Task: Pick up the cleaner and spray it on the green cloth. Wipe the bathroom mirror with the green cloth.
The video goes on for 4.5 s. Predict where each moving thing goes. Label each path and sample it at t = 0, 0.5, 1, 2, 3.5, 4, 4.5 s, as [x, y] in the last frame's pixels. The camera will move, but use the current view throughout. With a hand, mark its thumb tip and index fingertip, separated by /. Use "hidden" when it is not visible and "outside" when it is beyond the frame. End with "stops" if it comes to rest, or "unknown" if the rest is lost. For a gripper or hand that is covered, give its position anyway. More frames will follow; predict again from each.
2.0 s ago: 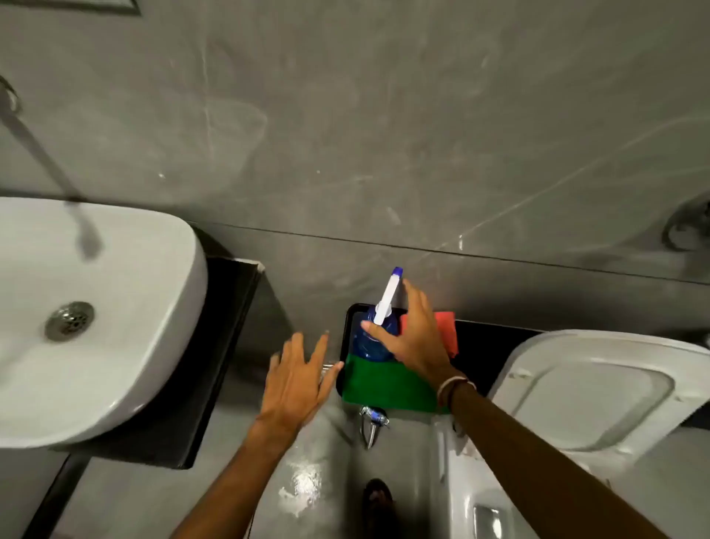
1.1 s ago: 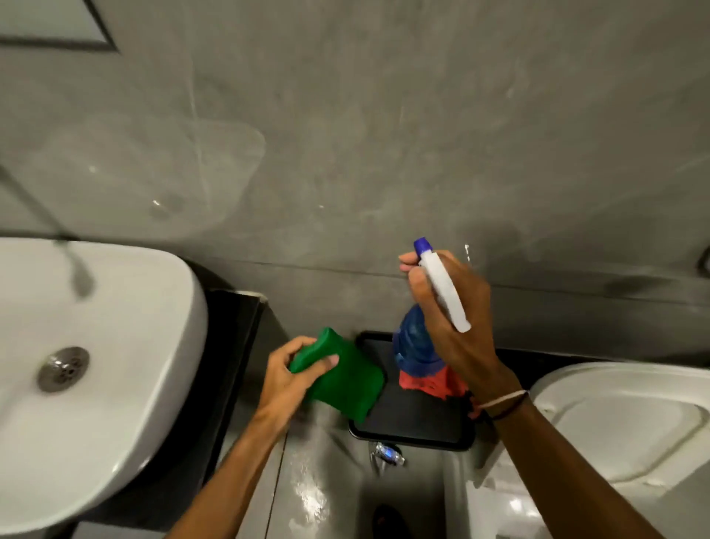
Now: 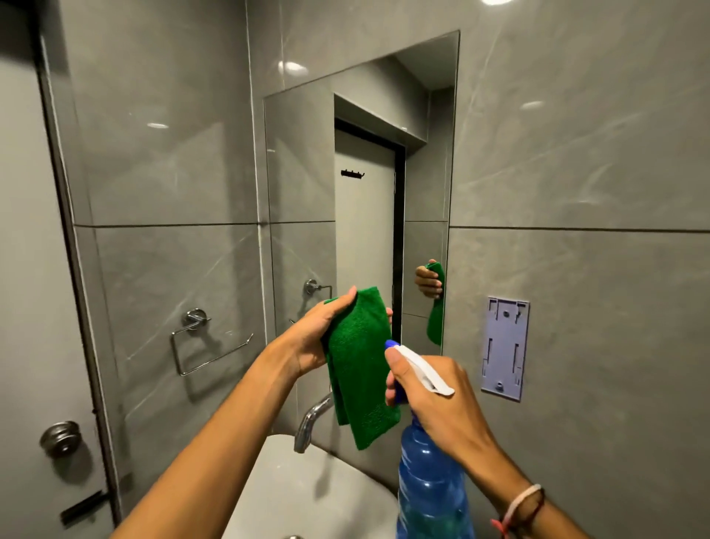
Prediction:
blue spray bottle: [429, 465] [447, 509] outside outside outside hidden hidden
green cloth: [361, 365] [363, 364] [364, 369] [440, 490] [506, 514] [355, 315] [366, 310]
left hand: [360, 290]/[384, 311] [364, 291]/[387, 310] [373, 297]/[394, 317] [434, 409]/[458, 430] [518, 447]/[505, 425] unknown
right hand: [391, 350]/[388, 390] [390, 366]/[395, 408] [378, 392]/[386, 438] [506, 518]/[528, 534] [516, 479]/[518, 465] [384, 244]/[384, 251] [427, 240]/[450, 225]

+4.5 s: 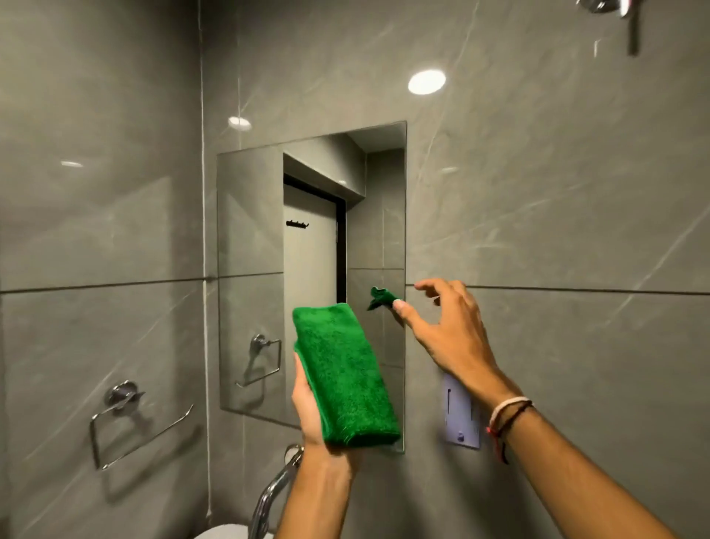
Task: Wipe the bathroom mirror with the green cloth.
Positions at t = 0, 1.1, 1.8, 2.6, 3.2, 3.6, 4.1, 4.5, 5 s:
green cloth: [346, 374] [283, 179] [291, 282] [277, 291] [280, 384] [374, 372] [290, 335] [324, 290] [376, 219]
left hand: [292, 341]/[338, 339] [274, 167]/[257, 150] [284, 274]/[264, 261] [274, 290]/[257, 272] [272, 382]/[255, 376] [386, 377]/[369, 348] [283, 334]/[263, 320] unknown
right hand: [396, 301]/[413, 285] [399, 208]/[417, 166] [391, 212]/[419, 164] [393, 248]/[413, 204] [387, 250]/[411, 200] [391, 248]/[415, 201] [409, 234]/[435, 193] [401, 239]/[429, 195] [411, 234]/[441, 190]

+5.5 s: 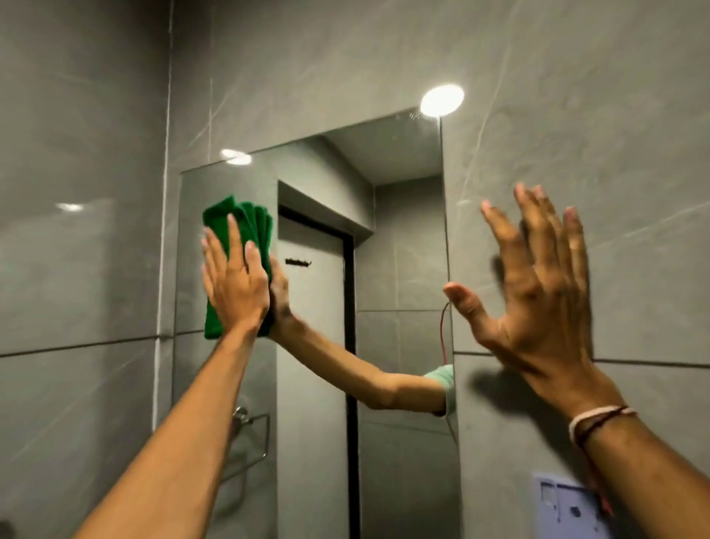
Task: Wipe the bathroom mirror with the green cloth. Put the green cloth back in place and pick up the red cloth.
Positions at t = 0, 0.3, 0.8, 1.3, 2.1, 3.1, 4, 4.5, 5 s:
green cloth: [244, 253] [249, 432] [390, 467] outside hidden hidden hidden hidden hidden
red cloth: hidden hidden hidden hidden hidden hidden hidden outside [408, 336]
left hand: [249, 248]/[228, 221] [257, 424]/[231, 402] [390, 483]/[383, 427] outside/[462, 488] outside unknown
right hand: [449, 277]/[492, 200] [436, 294]/[470, 225] [430, 438]/[457, 390] outside/[488, 514] unknown

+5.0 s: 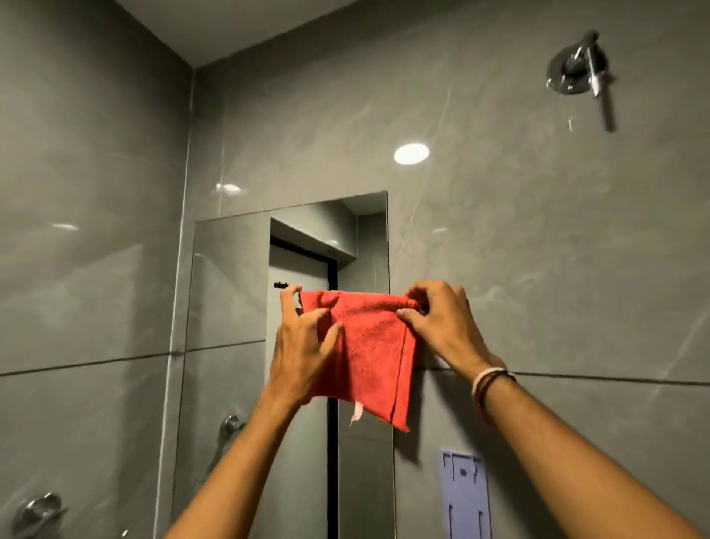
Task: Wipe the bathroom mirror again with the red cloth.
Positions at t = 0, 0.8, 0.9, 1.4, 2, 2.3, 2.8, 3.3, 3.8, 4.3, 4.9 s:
red cloth: [361, 350] [354, 237] [343, 224] [209, 304] [324, 235] [370, 252] [359, 462] [213, 448] [311, 361] [221, 322] [350, 361]
left hand: [337, 327]/[330, 325] [389, 231]/[365, 198] [372, 215]/[349, 185] [217, 297]/[191, 283] [351, 230]/[324, 201] [392, 265]/[388, 230] [380, 489]/[370, 445] [226, 434]/[197, 434] [344, 380]/[324, 340] [241, 320]/[216, 308] [338, 367]/[334, 327]
right hand: [397, 306]/[405, 300] [417, 264]/[435, 230] [400, 266]/[420, 228] [369, 292]/[391, 238] [372, 281]/[408, 226] [391, 271]/[432, 225] [358, 344]/[386, 288] [366, 385]/[390, 327] [370, 372]/[405, 312] [361, 383]/[391, 318] [370, 345]/[407, 320]

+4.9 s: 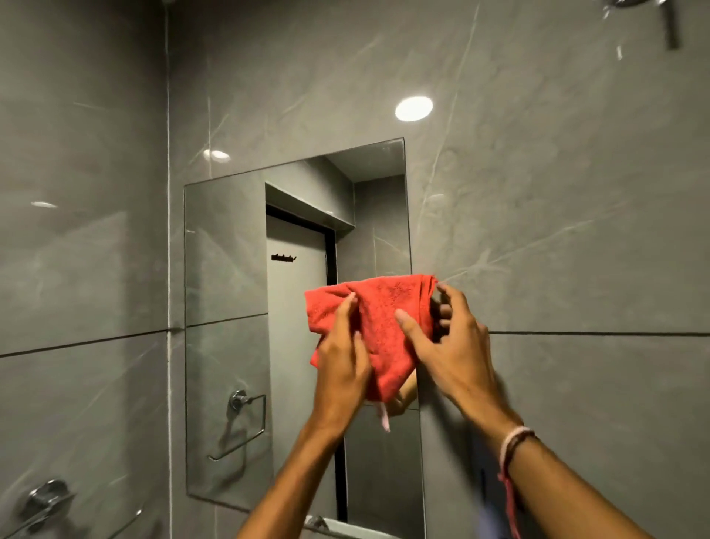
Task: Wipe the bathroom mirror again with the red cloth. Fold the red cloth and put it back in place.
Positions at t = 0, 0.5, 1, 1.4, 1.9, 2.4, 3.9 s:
red cloth: [373, 330] [409, 374] outside outside outside outside outside
left hand: [358, 337]/[352, 295] [371, 358]/[367, 334] outside outside outside outside outside
right hand: [397, 311]/[434, 282] [452, 328]/[455, 320] outside outside outside outside outside

